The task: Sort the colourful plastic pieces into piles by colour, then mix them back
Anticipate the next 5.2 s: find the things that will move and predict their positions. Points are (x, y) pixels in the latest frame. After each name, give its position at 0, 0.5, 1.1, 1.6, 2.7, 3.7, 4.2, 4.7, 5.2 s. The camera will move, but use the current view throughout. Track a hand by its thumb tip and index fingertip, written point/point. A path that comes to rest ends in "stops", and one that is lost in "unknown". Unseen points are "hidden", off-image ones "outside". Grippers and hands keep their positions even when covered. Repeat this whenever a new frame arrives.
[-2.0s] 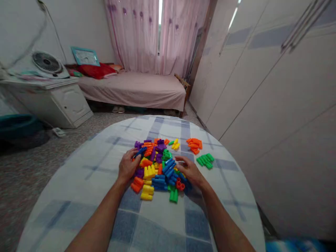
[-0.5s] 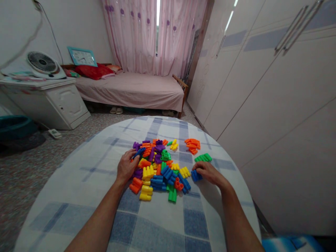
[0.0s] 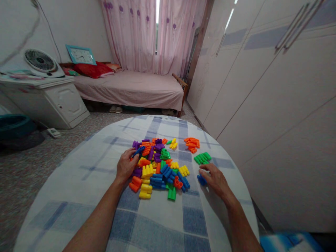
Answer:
blue plastic piece: (184, 182) (181, 178) (200, 173) (199, 178) (201, 179) (201, 179) (201, 179) (196, 177) (198, 168)
bunch of orange plastic pieces: (192, 144) (192, 144) (192, 144) (192, 144) hidden (183, 137) stops
bunch of green plastic pieces: (203, 158) (203, 158) (203, 158) (203, 158) (203, 158) (201, 160) (193, 150) stops
right hand: (201, 170)/(199, 168) (183, 184)/(182, 178) (206, 175)/(202, 170) (203, 181)/(199, 175) unknown

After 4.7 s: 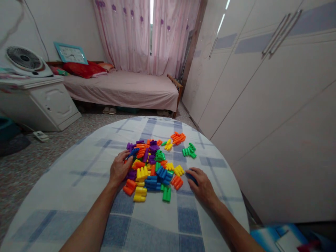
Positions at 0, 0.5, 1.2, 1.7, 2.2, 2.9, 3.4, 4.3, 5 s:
blue plastic piece: (191, 177) (193, 168) (196, 171) stops
purple plastic piece: (130, 146) (130, 146) (130, 146) (127, 148) (122, 148) (113, 147) stops
purple plastic piece: hidden hidden hidden (139, 143) (139, 143) (139, 143) (137, 142) (109, 148) (119, 148)
left hand: (132, 157)/(132, 154) (131, 156)/(132, 154) (124, 154)/(127, 152) (126, 151)/(125, 147) (123, 152)/(122, 144) (126, 147)/(129, 140) (133, 147)/(138, 144) (112, 151)/(113, 145) (150, 139)/(150, 135)
right hand: (190, 180)/(186, 171) (189, 167)/(186, 160) (181, 169)/(177, 164) (179, 171)/(176, 167) stops

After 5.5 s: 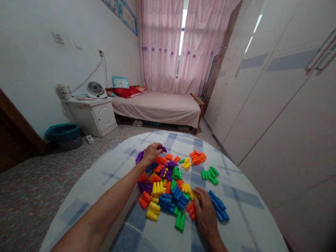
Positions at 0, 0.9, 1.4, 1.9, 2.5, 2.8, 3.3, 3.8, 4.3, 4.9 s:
purple plastic piece: (162, 149) (147, 152) stops
purple plastic piece: (172, 165) (172, 165) (173, 164) (171, 164) (174, 165) (150, 154) (144, 156) stops
yellow plastic pieces: (186, 163) (186, 163) (186, 163) (186, 163) (186, 163) (186, 163) (186, 163) (190, 162) (154, 156) (134, 171)
left hand: (161, 150)/(162, 147) (147, 154)/(149, 151) (176, 166)/(176, 165) (173, 170)/(175, 167) (171, 168)/(172, 167) (149, 154)/(150, 153) (167, 156)/(168, 154) (190, 166)/(188, 162) (152, 161)/(153, 157) (137, 171)/(139, 166)

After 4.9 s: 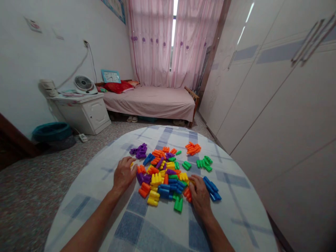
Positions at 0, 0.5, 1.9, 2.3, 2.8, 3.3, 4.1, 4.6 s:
green plastic piece: (186, 165) (186, 165) (213, 166) stops
small green plastic piece: (178, 153) (178, 153) (178, 153) (178, 153) (177, 154) (197, 160) (197, 158) hidden
green plastic piece: (177, 165) (177, 165) (177, 165) (177, 165) (177, 165) (177, 165) (177, 161) (202, 155)
right hand: (191, 183)/(188, 179) (192, 181)/(190, 174) (212, 166)/(212, 163) (191, 157)/(188, 151) (179, 157)/(177, 156) (198, 155)/(197, 155) (173, 161)/(173, 157) (201, 156)/(201, 152)

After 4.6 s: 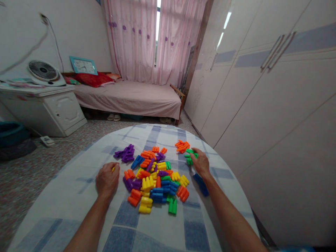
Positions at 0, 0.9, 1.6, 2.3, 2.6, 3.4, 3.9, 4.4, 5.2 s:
green plastic piece: (168, 165) (168, 165) (169, 165) (169, 167) (169, 166) (202, 156) stops
right hand: (192, 154)/(191, 150) (186, 162)/(183, 158) (170, 167)/(168, 163) (169, 170)/(169, 165) (169, 170)/(169, 165) (201, 156)/(203, 155) (196, 158)/(196, 154) (180, 173)/(175, 172) (181, 173)/(177, 170)

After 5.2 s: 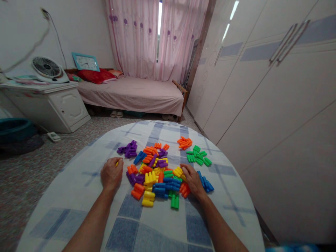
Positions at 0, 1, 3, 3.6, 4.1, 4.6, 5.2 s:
yellow plastic pieces: (117, 164) hidden (110, 171) (114, 176) (111, 182) stops
left hand: (121, 160)/(121, 160) (124, 162)/(125, 164) (113, 171)/(113, 164) (114, 175)/(111, 165) (175, 176)/(176, 168) (189, 177)/(185, 172) (187, 172)/(185, 169)

